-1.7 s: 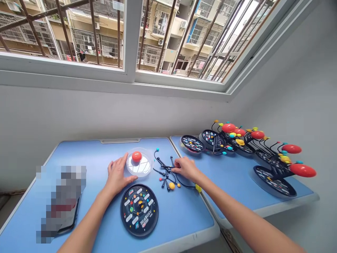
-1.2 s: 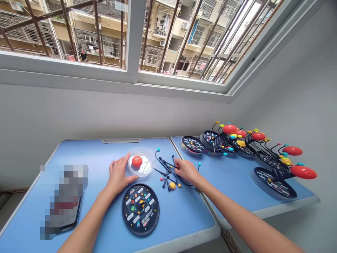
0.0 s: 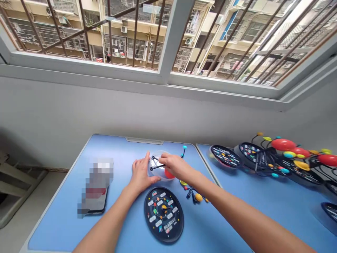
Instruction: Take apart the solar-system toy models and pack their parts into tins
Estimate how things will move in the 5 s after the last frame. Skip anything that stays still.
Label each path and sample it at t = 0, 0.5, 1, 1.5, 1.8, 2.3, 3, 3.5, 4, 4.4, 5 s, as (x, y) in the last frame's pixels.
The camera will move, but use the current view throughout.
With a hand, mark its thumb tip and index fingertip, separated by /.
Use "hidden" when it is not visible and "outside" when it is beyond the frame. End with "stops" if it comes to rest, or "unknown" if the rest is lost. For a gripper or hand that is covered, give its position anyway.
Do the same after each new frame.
black arm with yellow planet: (168, 174) (169, 178) (173, 179) (181, 169) (171, 153) (171, 159) (161, 157) (161, 157) (161, 158) (159, 160) (163, 174)
long black arm with teal planet: (171, 163) (180, 154) (203, 155) (222, 167) (210, 165) (190, 169) (175, 163) (174, 161) (174, 163) (171, 165) (171, 186)
black round printed base lid: (225, 156) (225, 156) (225, 156) (225, 156) (225, 156) (225, 156) (226, 153) (225, 151) (241, 144) (226, 154) (237, 157)
left hand: (159, 179)/(151, 152) (160, 179)/(154, 155) (170, 178)/(174, 183) (180, 168)/(180, 171) (179, 149)/(173, 150) (193, 162)/(180, 163) (182, 159)/(171, 159) (180, 158)/(169, 158) (179, 160)/(168, 159) (178, 164)/(168, 164) (180, 179)/(176, 182)
right hand: (170, 165)/(166, 171) (179, 153)/(178, 157) (203, 148)/(204, 151) (218, 167)/(213, 169) (206, 172)/(199, 174) (188, 181)/(181, 184) (234, 150)/(231, 149) (227, 148)/(228, 146) (237, 143)/(238, 141) (224, 151)/(224, 149) (178, 158)/(172, 154)

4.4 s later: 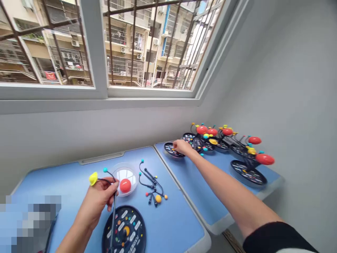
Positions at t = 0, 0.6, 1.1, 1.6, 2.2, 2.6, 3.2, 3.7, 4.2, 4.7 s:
black arm with yellow planet: (109, 183) (113, 198) (109, 214) (102, 205) (107, 180) (117, 177) (105, 175) (94, 174) (95, 174) (83, 176)
long black arm with teal planet: (115, 187) (114, 213) (103, 221) (97, 210) (109, 176) (114, 165) (108, 173) (101, 181) (98, 179) (83, 170)
left hand: (124, 182)/(118, 183) (126, 199)/(124, 203) (117, 194)/(115, 202) (105, 186)/(106, 194) (109, 163)/(108, 166) (116, 161)/(117, 164) unknown
right hand: (172, 147)/(173, 146) (124, 174)/(121, 171) (116, 189)/(118, 187) (112, 220)/(114, 233) (111, 193)/(118, 203) (122, 189)/(128, 203) (124, 217)/(131, 235) (121, 182)/(128, 184) (103, 199)/(109, 204) (103, 217)/(111, 225)

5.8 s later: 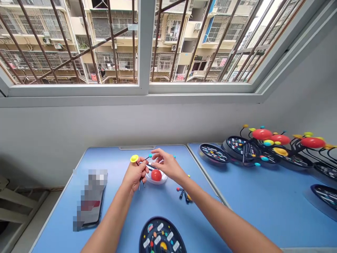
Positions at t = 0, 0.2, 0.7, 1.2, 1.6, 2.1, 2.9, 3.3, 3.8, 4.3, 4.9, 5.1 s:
black round printed base lid: (162, 244) (162, 244) (162, 244) (162, 244) (162, 244) (162, 244) (162, 244) (162, 244) (162, 244) (167, 246) outside outside
black arm with yellow planet: (138, 166) (143, 169) (137, 163) (147, 165) (150, 165) (149, 174) (153, 160) (157, 163) (154, 164) stops
long black arm with teal planet: (145, 160) (149, 166) (140, 165) (143, 181) (148, 183) (146, 186) hidden hidden hidden hidden hidden hidden
left hand: (151, 159)/(147, 162) (156, 163)/(153, 164) (149, 159)/(146, 164) (155, 161)/(152, 168) (160, 164)/(158, 170) (160, 163)/(156, 171) (155, 151)/(155, 155) (159, 157)/(160, 162) (154, 159)/(157, 154) (161, 240)/(162, 212) outside outside
right hand: (152, 163)/(150, 155) (154, 162)/(152, 161) (164, 160)/(165, 159) (152, 160)/(153, 159) (154, 158)/(150, 158) (154, 158)/(155, 160) (161, 165)/(152, 162) (174, 172)/(170, 173) (194, 178)/(189, 180) (187, 174)/(184, 173) (196, 176)/(191, 171) (230, 247)/(222, 241)

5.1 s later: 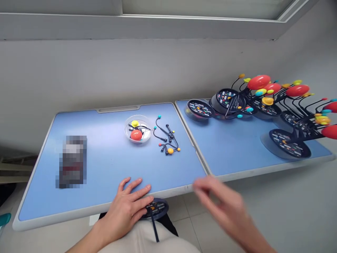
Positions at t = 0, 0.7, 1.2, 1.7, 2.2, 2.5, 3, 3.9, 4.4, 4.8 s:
black round printed base lid: (154, 209) (153, 189) (151, 168) (147, 164) (152, 182) (132, 171) (106, 146) (103, 119) (144, 107) (169, 105)
straight black centre post: (155, 228) (157, 196) (160, 167) (157, 162) (209, 160) (175, 132) (143, 118) (145, 125) stops
left hand: (142, 205)/(154, 199) (155, 188)/(154, 182) (154, 166)/(150, 160) (150, 161)/(148, 154) (149, 178)/(150, 169) (133, 164)/(133, 156) (106, 143)/(103, 137) (100, 121)/(98, 119) (133, 105)/(133, 98) (155, 100)/(156, 96)
right hand: (194, 181)/(188, 179) (174, 190)/(167, 180) (152, 169)/(150, 169) (152, 164)/(147, 164) (186, 167)/(178, 167) (169, 134)/(169, 133) (144, 116)/(144, 118) (173, 126)/(172, 129) (169, 130)/(169, 133) (172, 133)/(171, 133)

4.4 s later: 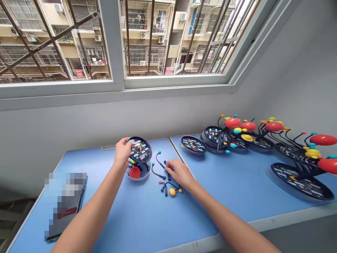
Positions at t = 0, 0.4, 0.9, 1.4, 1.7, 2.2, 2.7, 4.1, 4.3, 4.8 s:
black round printed base lid: (139, 150) (159, 147) (180, 163) (177, 164) stops
curved black arm with teal planet: (159, 161) (159, 161) hidden hidden hidden (154, 164) (154, 165) (166, 147) (164, 151) (162, 154)
left hand: (132, 145)/(133, 140) (151, 141)/(152, 137) (171, 154)/(167, 152) (163, 159)/(159, 155) (163, 156)/(159, 153) (144, 181)/(149, 186) (151, 185)/(156, 190) (134, 172)/(138, 178) (136, 163)/(141, 163) (143, 165)/(144, 164)
right hand: (168, 167)/(168, 171) (171, 171)/(170, 171) (175, 181)/(169, 181) (180, 176)/(177, 177) (176, 172)/(174, 175) (158, 166)/(158, 168) (150, 174)/(152, 176) (162, 147)/(162, 152) (155, 151)/(157, 153) (155, 152)/(156, 158)

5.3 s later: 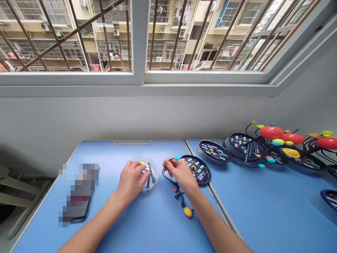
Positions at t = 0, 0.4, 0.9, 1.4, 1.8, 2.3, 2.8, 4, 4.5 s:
curved black arm with teal planet: (170, 161) (151, 173) (143, 174) (146, 185) (146, 197) (136, 170) (141, 174) hidden hidden
black arm with small orange planet: (171, 165) (171, 165) (171, 165) (171, 165) hidden hidden hidden (184, 178) (160, 202)
left hand: (148, 172)/(150, 172) (153, 172)/(156, 167) (147, 170)/(154, 173) (152, 176)/(147, 190) (154, 179)/(146, 194) (142, 167)/(142, 165) (144, 170)/(148, 170) (143, 170)/(147, 165) (154, 208)/(155, 218)
right hand: (163, 159)/(164, 166) (141, 174)/(143, 183) (141, 178)/(142, 172) (145, 174)/(145, 174) (168, 154)/(164, 160) (155, 172)/(153, 170) (157, 169)/(157, 172) (185, 183)/(185, 182) (163, 207)/(160, 200)

